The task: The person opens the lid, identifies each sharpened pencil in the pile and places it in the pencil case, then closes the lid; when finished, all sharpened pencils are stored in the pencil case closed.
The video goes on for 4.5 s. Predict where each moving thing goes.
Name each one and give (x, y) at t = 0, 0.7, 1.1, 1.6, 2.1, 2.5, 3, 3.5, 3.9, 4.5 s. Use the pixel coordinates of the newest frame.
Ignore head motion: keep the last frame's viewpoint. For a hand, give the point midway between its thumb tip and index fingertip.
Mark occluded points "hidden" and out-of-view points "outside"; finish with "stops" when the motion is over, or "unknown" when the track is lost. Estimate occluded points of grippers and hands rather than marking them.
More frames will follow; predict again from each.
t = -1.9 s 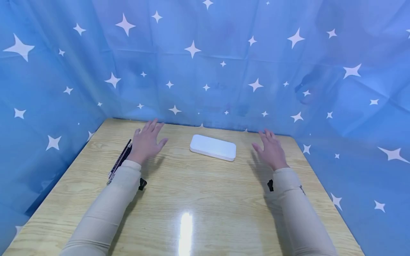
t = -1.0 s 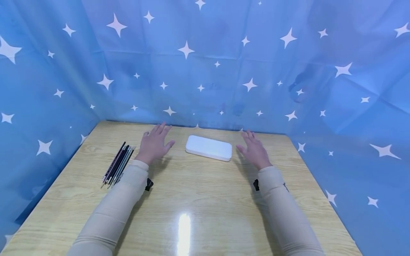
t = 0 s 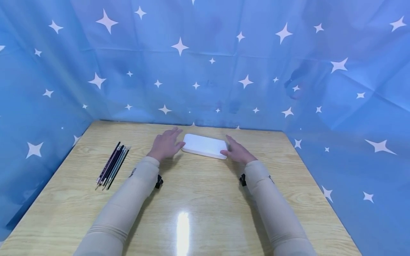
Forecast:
left hand: (188, 136) (192, 139) (192, 142) stops
right hand: (228, 142) (225, 147) (225, 147) (223, 146) (223, 146) (220, 148) stops

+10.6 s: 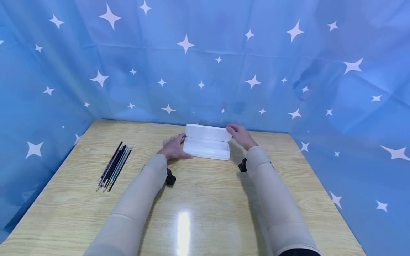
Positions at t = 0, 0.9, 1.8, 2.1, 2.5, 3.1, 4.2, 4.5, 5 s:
left hand: (194, 145) (194, 144) (194, 144) (194, 145) (195, 146) (181, 141) (132, 149) (129, 153) (130, 154)
right hand: (232, 126) (235, 125) (237, 136) (230, 150) (228, 151) stops

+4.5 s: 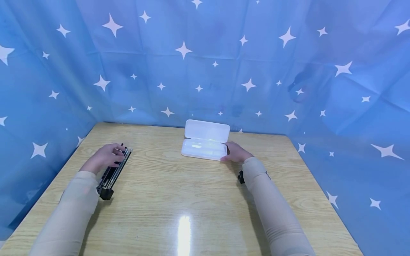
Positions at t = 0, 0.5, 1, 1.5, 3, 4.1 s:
light blue pencil: (118, 169) (118, 169) (118, 169) (118, 169) (121, 168) (125, 160)
dark green pencil: (120, 170) (120, 170) (126, 169) (131, 168) stops

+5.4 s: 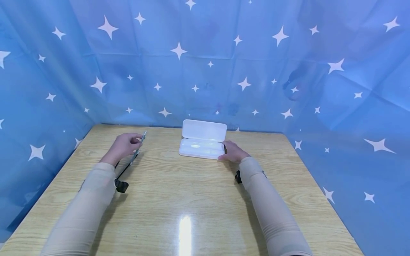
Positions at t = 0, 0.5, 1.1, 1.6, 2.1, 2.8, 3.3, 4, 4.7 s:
light blue pencil: (138, 148) (146, 144) (153, 142) (157, 140) (160, 139) (164, 135) (168, 133) (176, 130) (182, 132)
left hand: (147, 141) (154, 138) (162, 136) (165, 134) (167, 133) (170, 129) (174, 127) (182, 125) (188, 127)

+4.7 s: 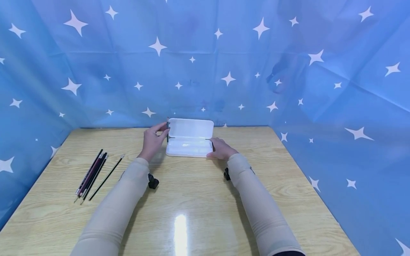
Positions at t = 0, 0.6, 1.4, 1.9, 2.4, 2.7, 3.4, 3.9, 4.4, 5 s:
light blue pencil: (168, 132) (171, 133) (184, 139) (188, 144) stops
left hand: (173, 126) (177, 130) (192, 139) (195, 144) (190, 144) (183, 142) (170, 140) (157, 140) (139, 141) (117, 143)

